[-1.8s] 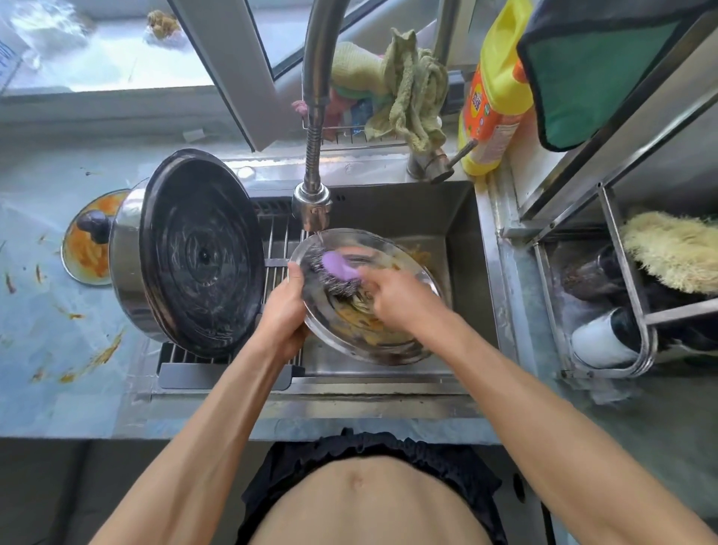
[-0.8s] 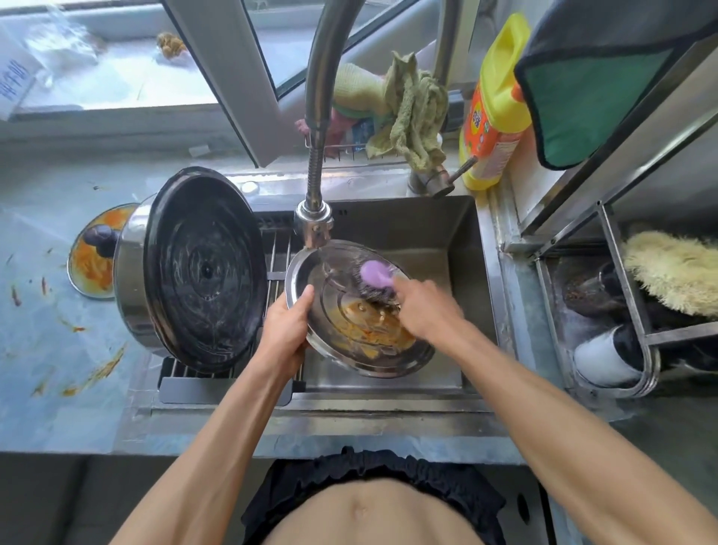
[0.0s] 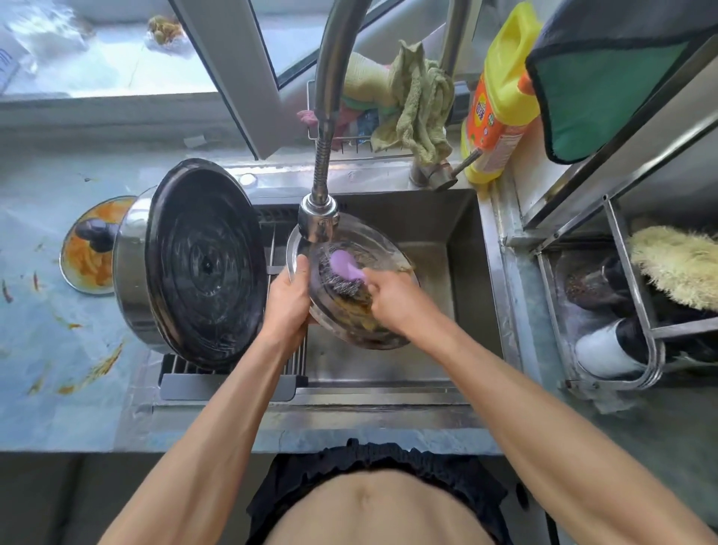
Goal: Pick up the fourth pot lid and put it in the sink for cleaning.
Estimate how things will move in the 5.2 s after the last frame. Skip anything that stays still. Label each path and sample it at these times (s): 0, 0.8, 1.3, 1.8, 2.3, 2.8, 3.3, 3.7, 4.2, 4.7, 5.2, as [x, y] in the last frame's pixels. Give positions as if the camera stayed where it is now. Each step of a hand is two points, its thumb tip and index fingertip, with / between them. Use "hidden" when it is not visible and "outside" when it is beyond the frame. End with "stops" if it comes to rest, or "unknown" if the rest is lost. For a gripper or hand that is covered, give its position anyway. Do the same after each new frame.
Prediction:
stainless steel pot lid: [352, 281] [351, 274] [350, 265] [341, 261] [326, 264] [322, 257] [339, 250] [333, 252] [369, 285] [355, 280] [345, 275]
purple-handled steel wool scrubber: [346, 269] [394, 254] [363, 281] [321, 280] [373, 279] [361, 287] [341, 292] [375, 280] [332, 279] [383, 302] [382, 252]
left hand: [304, 254]/[323, 267] [305, 258]/[316, 259] [308, 249]/[318, 249] [292, 245]/[303, 252] [282, 256]/[294, 262] [282, 253]/[291, 268] [292, 258]/[300, 258] [287, 255]/[297, 253] [307, 266]/[325, 279] [310, 268]/[320, 273] [302, 272]/[305, 279]
right hand: [374, 287]/[359, 281] [428, 280]/[411, 259] [400, 309]/[378, 292] [361, 308]/[335, 286] [403, 299]/[380, 280] [391, 305]/[368, 292] [381, 313]/[355, 295] [412, 303]/[387, 283] [371, 297]/[347, 278] [420, 320]/[393, 305] [410, 280]/[394, 253]

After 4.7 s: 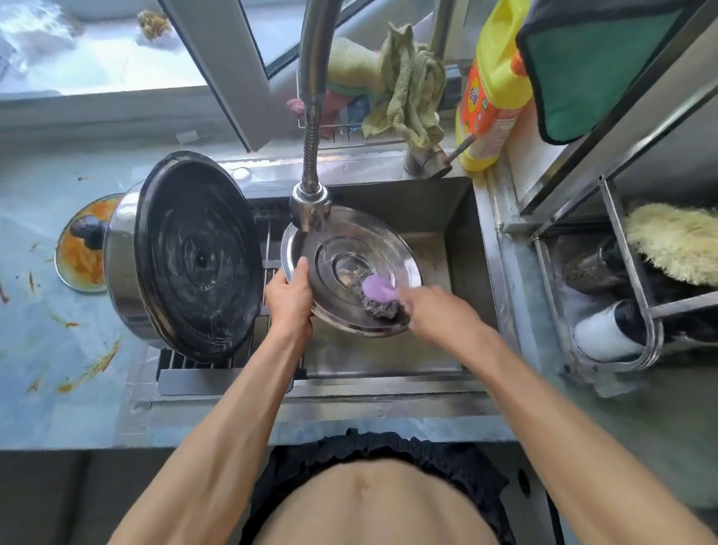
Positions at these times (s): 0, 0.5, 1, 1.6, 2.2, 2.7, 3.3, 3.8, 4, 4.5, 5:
stainless steel pot lid: [350, 271] [340, 265] [349, 252] [358, 263] [334, 277] [359, 284] [342, 255] [356, 261] [327, 259] [355, 277] [345, 301]
purple-handled steel wool scrubber: [379, 292] [377, 242] [438, 234] [410, 243] [347, 244] [313, 249] [388, 237] [356, 217] [363, 270] [322, 273] [315, 243]
left hand: [305, 260]/[314, 265] [296, 263]/[299, 270] [297, 265]/[307, 260] [311, 277]/[314, 269] [288, 274]/[295, 269] [295, 264]/[308, 268] [288, 246]/[298, 253] [313, 252]/[322, 263] [285, 249]/[294, 264] [297, 251]/[305, 279] [310, 285]/[312, 295]
right hand: [416, 309]/[389, 294] [405, 269]/[389, 243] [430, 265]/[439, 263] [429, 268]/[426, 269] [377, 263]/[360, 254] [354, 274]/[332, 255] [423, 253]/[410, 239] [386, 248]/[373, 230] [402, 287]/[380, 273] [359, 296]/[338, 273] [356, 262]/[341, 250]

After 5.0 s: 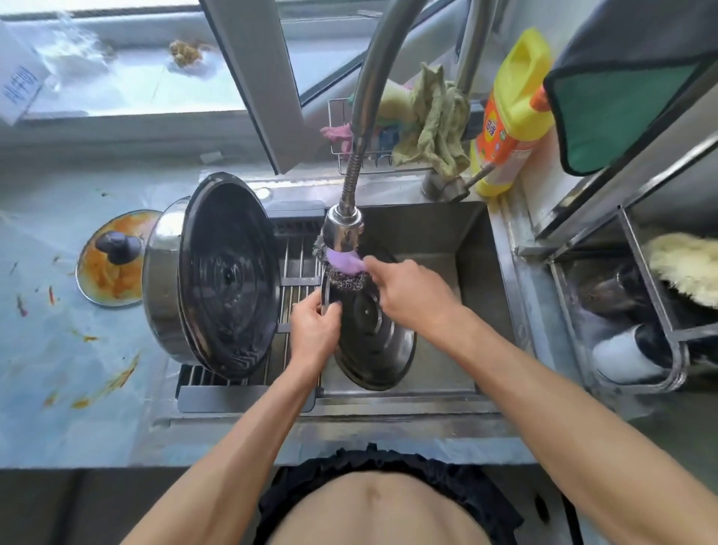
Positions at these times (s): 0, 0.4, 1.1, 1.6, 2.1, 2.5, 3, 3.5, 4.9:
stainless steel pot lid: [370, 320] [377, 320] [363, 285] [365, 278] [385, 283] [395, 293] [404, 311] [401, 314] [387, 296]
purple-handled steel wool scrubber: [344, 263] [377, 248] [437, 307] [443, 325] [448, 336] [447, 291] [383, 260] [376, 335] [486, 288]
left hand: [336, 304]/[338, 313] [351, 301]/[362, 303] [322, 287]/[320, 293] [348, 303]/[343, 279] [359, 315]/[363, 291] [340, 303]/[353, 303] [351, 298]/[360, 308] [343, 285]/[352, 307] [334, 289]/[330, 284]
right hand: [384, 282]/[369, 270] [419, 269]/[403, 259] [463, 327]/[440, 310] [479, 357]/[455, 332] [482, 362]/[458, 335] [474, 309]/[467, 311] [426, 285]/[401, 266] [419, 353]/[405, 357] [449, 314]/[457, 317]

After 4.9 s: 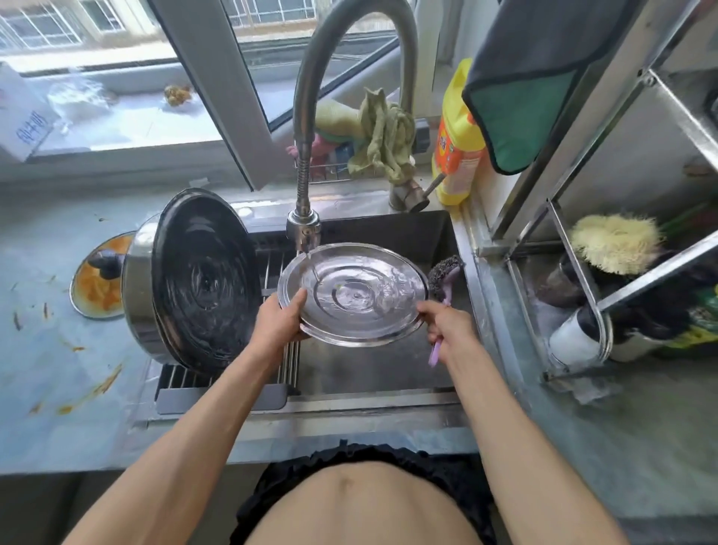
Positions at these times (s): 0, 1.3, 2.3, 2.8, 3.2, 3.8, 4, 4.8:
stainless steel pot lid: [353, 294] [342, 294] [338, 291] [342, 275] [346, 312] [388, 301] [382, 290] [323, 286]
purple-handled steel wool scrubber: [445, 283] [385, 240] [421, 245] [431, 257] [421, 267] [472, 259] [480, 266] [421, 282]
left hand: [303, 289]/[301, 286] [306, 310]/[317, 299] [289, 314]/[289, 303] [292, 295]/[292, 284] [300, 317]/[301, 312] [349, 323]/[380, 310] [340, 327]/[351, 293] [282, 286]/[280, 278]
right hand: [413, 310]/[420, 311] [350, 274]/[376, 279] [390, 282]/[402, 280] [402, 293]/[413, 291] [399, 300]/[401, 301] [420, 276]/[436, 284] [438, 299]/[442, 295] [383, 314]/[391, 310]

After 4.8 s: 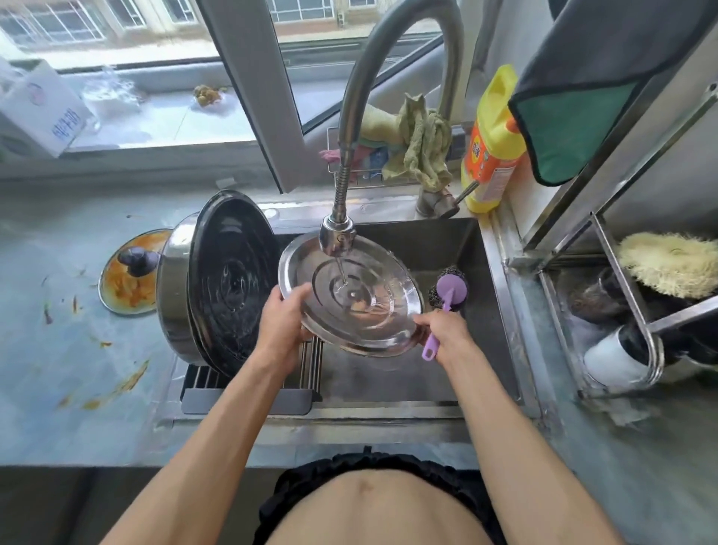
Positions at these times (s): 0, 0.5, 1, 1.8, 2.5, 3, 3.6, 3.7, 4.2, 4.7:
stainless steel pot lid: [351, 293] [359, 300] [355, 298] [341, 284] [355, 300] [352, 296] [359, 301] [360, 307] [360, 288] [391, 290]
purple-handled steel wool scrubber: [450, 293] [454, 294] [447, 296] [451, 306] [452, 303] [451, 301] [464, 296] [464, 292] [461, 303] [503, 272]
left hand: [312, 292]/[309, 284] [319, 298]/[322, 294] [318, 298]/[313, 289] [311, 308]/[304, 283] [329, 325]/[324, 303] [324, 322]/[315, 297] [323, 311]/[329, 308] [310, 308]/[318, 307] [338, 332]/[337, 306] [336, 326]/[335, 314]
right hand: [409, 323]/[417, 320] [418, 330]/[424, 324] [413, 332]/[420, 327] [405, 310]/[406, 314] [407, 336]/[413, 332] [403, 328]/[412, 326] [417, 327]/[428, 320] [422, 321]/[430, 318] [409, 327]/[427, 321] [447, 306]/[468, 306]

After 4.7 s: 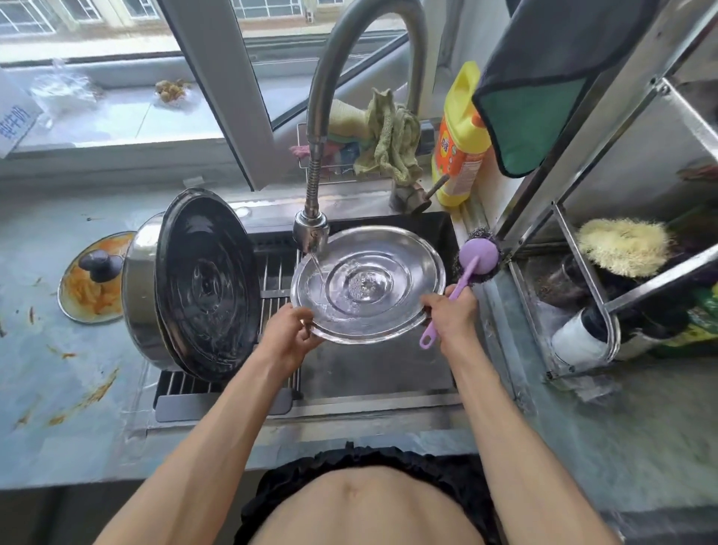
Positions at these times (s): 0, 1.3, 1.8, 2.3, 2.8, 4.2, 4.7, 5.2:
stainless steel pot lid: [368, 284] [347, 299] [353, 276] [358, 280] [364, 306] [297, 311] [215, 259] [211, 294]
purple-handled steel wool scrubber: [475, 262] [431, 276] [398, 215] [394, 211] [434, 298] [302, 284] [226, 181] [226, 246]
left hand: [314, 322]/[313, 310] [300, 306]/[301, 289] [306, 274]/[311, 262] [310, 280]/[321, 271] [317, 301]/[321, 291] [275, 274]/[265, 310] [153, 265]/[162, 234] [150, 277]/[160, 254]
right hand: [423, 298]/[443, 297] [423, 297]/[430, 317] [393, 213]/[415, 212] [394, 211]/[399, 218] [409, 327]/[421, 333] [325, 318]/[325, 305] [229, 220]/[232, 222] [207, 254]/[230, 282]

